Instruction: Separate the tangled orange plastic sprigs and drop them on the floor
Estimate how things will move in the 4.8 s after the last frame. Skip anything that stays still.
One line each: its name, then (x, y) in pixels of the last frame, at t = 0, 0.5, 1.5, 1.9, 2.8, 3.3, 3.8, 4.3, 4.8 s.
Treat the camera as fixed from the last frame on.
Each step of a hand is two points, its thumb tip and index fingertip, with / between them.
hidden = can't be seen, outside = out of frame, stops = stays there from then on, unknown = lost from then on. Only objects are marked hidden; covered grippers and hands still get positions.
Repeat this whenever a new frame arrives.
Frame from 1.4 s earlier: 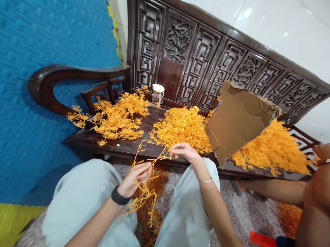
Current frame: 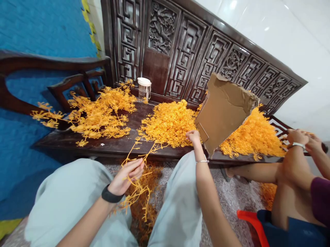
bare orange plastic stem: (138, 177) (131, 177) (137, 175) (138, 169) hidden hidden hidden hidden hidden
small orange plastic tuft: hidden hidden hidden hidden hidden hidden hidden (84, 64) (86, 53)
left hand: (145, 160)/(142, 169) (127, 154)/(141, 153) (106, 157)/(147, 150) (99, 156)/(142, 145) (137, 155)/(136, 151) (106, 136)/(96, 112) unknown

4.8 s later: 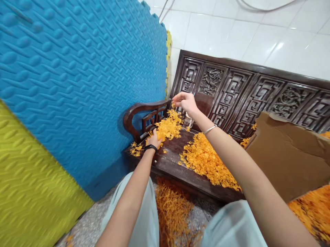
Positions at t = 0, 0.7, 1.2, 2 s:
small orange plastic tuft: (174, 105) (178, 113) (216, 126) (234, 128)
right hand: (176, 104)/(173, 100) (180, 108)/(181, 107) (213, 127)/(214, 126) (233, 128)/(233, 128)

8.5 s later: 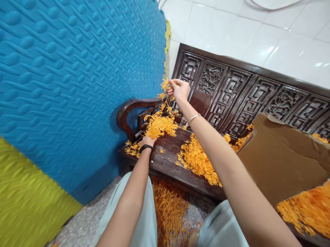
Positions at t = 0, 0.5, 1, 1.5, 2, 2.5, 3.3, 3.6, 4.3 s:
leafy orange plastic sprig: (166, 103) (175, 82) (188, 90) (203, 111) (190, 181) (200, 235) outside (200, 215) (204, 194)
left hand: (153, 139)/(150, 137) (154, 136)/(148, 130) (164, 141)/(150, 124) (159, 122)/(161, 124) (202, 158)/(198, 147) (232, 198)/(226, 208) outside (219, 194)/(209, 206) (214, 164)/(208, 173)
right hand: (167, 79)/(166, 82) (183, 52)/(181, 54) (195, 65)/(193, 62) (218, 89)/(212, 85) (205, 150)/(201, 146) (239, 186)/(233, 188) outside (251, 135)/(250, 128) (230, 159)/(223, 145)

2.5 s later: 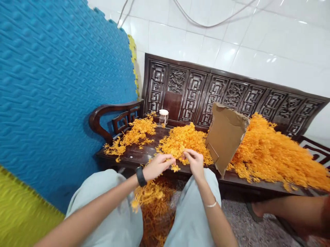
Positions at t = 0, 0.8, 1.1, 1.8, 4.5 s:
leafy orange plastic sprig: (154, 185) (160, 185) (157, 175) (160, 162) (146, 160)
left hand: (177, 159)/(175, 168) (174, 181)/(169, 194) (171, 160)/(166, 170) (169, 142)/(167, 150) (157, 146)/(156, 153)
right hand: (184, 152)/(182, 154) (235, 151)/(239, 145) (199, 119)/(199, 114) (176, 135)/(173, 127) (196, 130)/(196, 129)

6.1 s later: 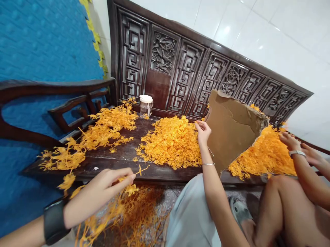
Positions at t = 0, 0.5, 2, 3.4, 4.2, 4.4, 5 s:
leafy orange plastic sprig: (119, 203) (114, 208) (117, 204) (115, 212) (116, 201) (110, 214) (113, 213)
right hand: (197, 124)/(197, 123) (193, 124)/(191, 123) (135, 176)/(138, 178) (197, 129)/(198, 129) (158, 156)/(153, 156) (142, 170)/(136, 166) (142, 171)/(143, 172)

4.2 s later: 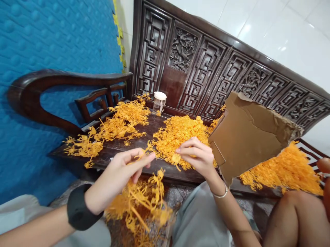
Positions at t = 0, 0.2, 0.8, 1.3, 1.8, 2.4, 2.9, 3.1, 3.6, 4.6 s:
leafy orange plastic sprig: (142, 196) (136, 208) (136, 206) (133, 212) (131, 213) (129, 224) (120, 195) (112, 198) stops
left hand: (157, 155)/(147, 168) (166, 169)/(165, 165) (162, 168)/(160, 164) (160, 172)/(161, 168) (147, 172)/(152, 170) (156, 182)/(160, 157) (135, 157)/(138, 138) (138, 157)/(139, 140) (134, 152)/(135, 139) (138, 152)/(140, 137)
right hand: (180, 156)/(176, 155) (165, 167)/(160, 163) (162, 168)/(162, 169) (158, 178)/(161, 180) (172, 164)/(176, 174) (157, 186)/(150, 174) (204, 131)/(204, 124) (209, 116)/(210, 114) (206, 118)/(205, 118) (193, 119)/(189, 123)

